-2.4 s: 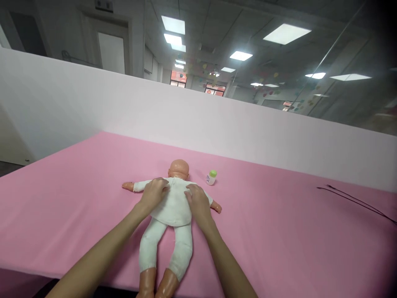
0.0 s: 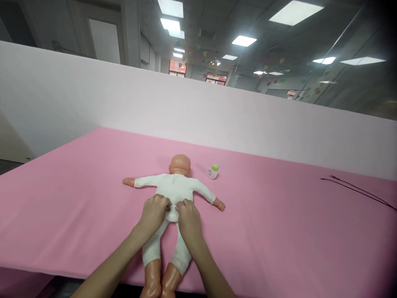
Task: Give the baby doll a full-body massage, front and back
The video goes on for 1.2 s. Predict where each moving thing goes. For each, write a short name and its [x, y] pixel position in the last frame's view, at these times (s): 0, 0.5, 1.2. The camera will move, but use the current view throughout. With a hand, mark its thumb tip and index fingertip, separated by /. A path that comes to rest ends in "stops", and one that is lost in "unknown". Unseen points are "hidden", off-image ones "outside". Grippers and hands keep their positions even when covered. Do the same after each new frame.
left hand: [162, 206]/[165, 211] [161, 212]/[164, 221] [168, 183]/[168, 181]
right hand: [182, 208]/[176, 213] [181, 215]/[174, 220] [194, 194]/[191, 190]

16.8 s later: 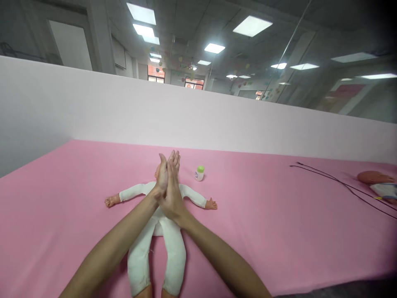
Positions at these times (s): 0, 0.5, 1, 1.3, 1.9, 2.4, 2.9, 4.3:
baby doll in white outfit: [161, 214] [161, 214] [161, 214] [161, 214] [162, 206] [161, 205] stops
right hand: [163, 180]/[172, 156] [145, 189]/[152, 153] [158, 169]/[160, 145] [173, 157]/[177, 151] [169, 166]/[167, 167] [172, 164]/[168, 168] [172, 164]/[168, 167] [166, 181]/[167, 163]

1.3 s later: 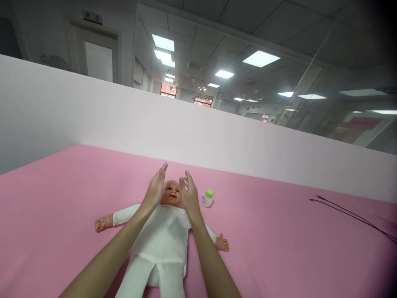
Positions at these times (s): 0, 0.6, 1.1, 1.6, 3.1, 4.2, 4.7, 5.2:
baby doll in white outfit: [164, 242] [162, 244] [160, 244] [161, 242] [160, 241] [160, 245] [160, 244] [157, 247]
left hand: [163, 166]/[170, 164] [169, 186]/[165, 194] [165, 183]/[161, 196] [163, 183]/[161, 196] [168, 203]/[167, 186] [164, 189]/[167, 184] [115, 225]/[109, 223] [126, 199]/[122, 202]
right hand: [181, 178]/[185, 170] [174, 186]/[171, 186] [177, 185]/[172, 189] [178, 185]/[172, 187] [169, 206]/[172, 182] [177, 190]/[176, 183] [205, 229]/[212, 238] [212, 236]/[216, 230]

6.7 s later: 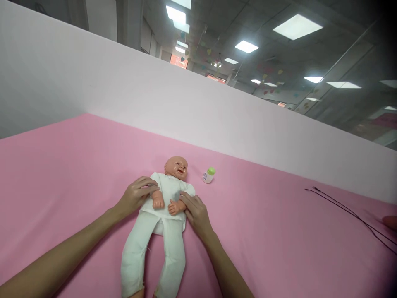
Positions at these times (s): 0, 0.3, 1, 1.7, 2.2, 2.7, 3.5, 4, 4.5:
left hand: [150, 189]/[158, 190] [141, 177]/[142, 173] [147, 182]/[152, 176] [151, 190]/[161, 189] [135, 170]/[116, 162] [130, 172]/[121, 176] [204, 161]/[211, 168] [209, 154]/[219, 168] [190, 168]/[203, 165]
right hand: [186, 205]/[179, 198] [200, 192]/[201, 189] [193, 198]/[193, 188] [191, 207]/[181, 199] [216, 191]/[214, 192] [215, 194]/[218, 194] [211, 179]/[212, 168] [210, 176]/[209, 166] unknown

